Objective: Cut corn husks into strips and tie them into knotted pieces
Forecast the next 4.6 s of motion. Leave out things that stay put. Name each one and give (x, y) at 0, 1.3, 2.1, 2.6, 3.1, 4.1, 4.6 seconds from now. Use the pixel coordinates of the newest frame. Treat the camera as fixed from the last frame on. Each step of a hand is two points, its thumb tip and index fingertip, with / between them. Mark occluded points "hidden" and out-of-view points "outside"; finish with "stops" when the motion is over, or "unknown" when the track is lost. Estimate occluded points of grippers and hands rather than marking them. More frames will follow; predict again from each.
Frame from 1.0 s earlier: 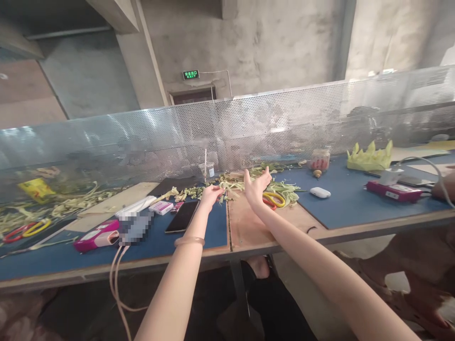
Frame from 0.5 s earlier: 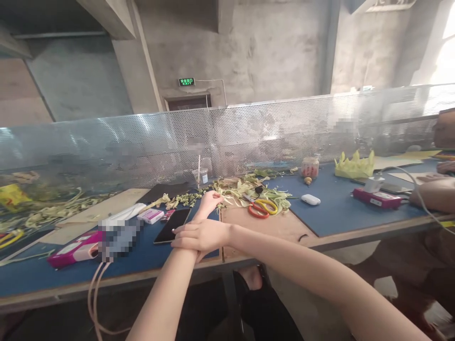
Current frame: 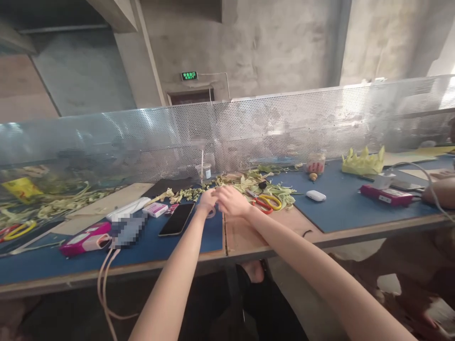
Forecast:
right hand: (220, 206)/(214, 198) (235, 211)/(231, 204) (231, 215)/(229, 207) (227, 213)/(229, 205) (229, 213)/(228, 211) (235, 209)/(229, 200) (233, 211)/(228, 199)

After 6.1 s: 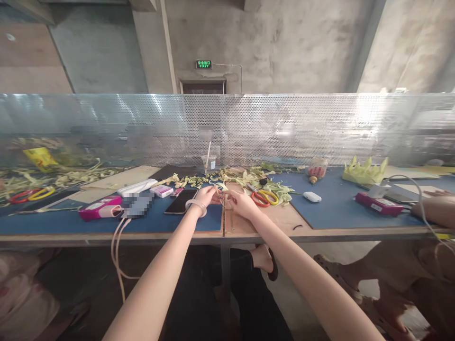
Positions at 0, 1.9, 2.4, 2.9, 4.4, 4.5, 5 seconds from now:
left hand: (218, 187)/(220, 192) (210, 186)/(217, 188) (216, 185)/(218, 181) (210, 182)/(218, 188) (226, 197)/(227, 197) stops
right hand: (232, 200)/(223, 194) (227, 192)/(222, 182) (227, 194)/(227, 177) (230, 190)/(228, 179) (231, 190)/(225, 183) (231, 189)/(225, 182) (229, 185)/(226, 180)

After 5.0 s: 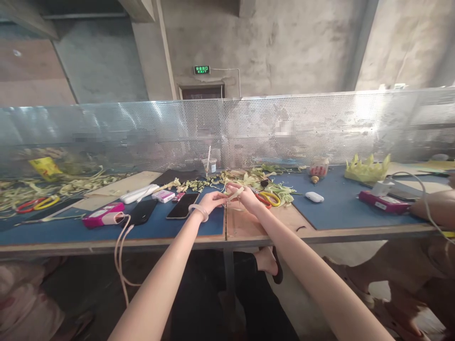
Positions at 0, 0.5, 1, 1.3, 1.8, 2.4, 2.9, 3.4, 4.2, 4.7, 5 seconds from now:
pale green knotted corn husk piece: (231, 195) (229, 197) (229, 197) (228, 196) (227, 199) (227, 197) (230, 198) (229, 197) (221, 195) stops
right hand: (230, 188)/(227, 183) (227, 201)/(224, 184) (225, 203)/(223, 185) (226, 202)/(223, 184) (228, 202)/(221, 184) (228, 201)/(223, 185) (229, 199)/(224, 183) (227, 202)/(222, 184) (222, 205)/(223, 181) (219, 202)/(224, 180) (224, 205)/(221, 182)

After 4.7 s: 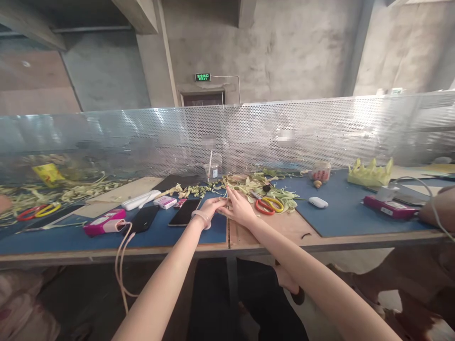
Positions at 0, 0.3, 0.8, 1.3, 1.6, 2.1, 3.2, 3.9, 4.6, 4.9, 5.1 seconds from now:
right hand: (221, 208)/(226, 186) (227, 211)/(224, 188) (226, 210)/(223, 189) (227, 201)/(225, 192) (234, 191)/(227, 197) (231, 195)/(227, 196) (232, 208)/(223, 195) (225, 212)/(223, 205) (223, 213)/(220, 207) (225, 205)/(222, 208) (227, 201)/(228, 208)

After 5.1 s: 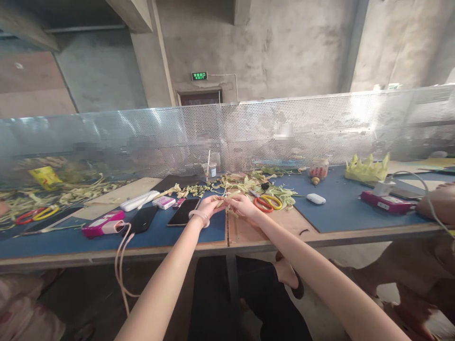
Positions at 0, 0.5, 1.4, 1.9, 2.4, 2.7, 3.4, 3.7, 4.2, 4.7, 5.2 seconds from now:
right hand: (225, 199)/(226, 206) (232, 194)/(234, 199) (228, 201)/(229, 204) (229, 194)/(229, 198) (218, 197)/(214, 196) (220, 188)/(221, 186) (233, 202)/(231, 202) (232, 195)/(228, 194) (236, 184)/(234, 177) (227, 192)/(225, 194) (223, 205)/(222, 207)

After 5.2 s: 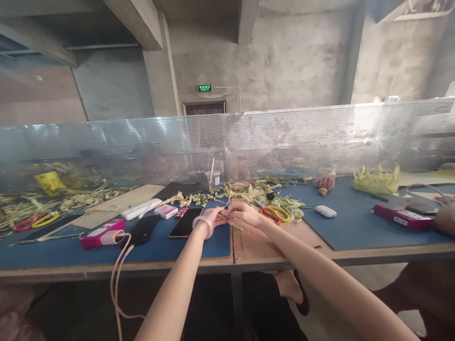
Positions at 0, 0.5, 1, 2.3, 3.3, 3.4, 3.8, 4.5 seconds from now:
left hand: (225, 208)/(226, 211) (219, 209)/(227, 208) (226, 209)/(228, 210) (221, 203)/(223, 204) (224, 202)/(231, 202) unknown
right hand: (229, 216)/(228, 218) (229, 214)/(227, 214) (229, 209)/(228, 199) (228, 221)/(228, 219) (238, 229)/(231, 227) (239, 230)/(232, 228) (240, 231)/(232, 230) (243, 232)/(232, 229)

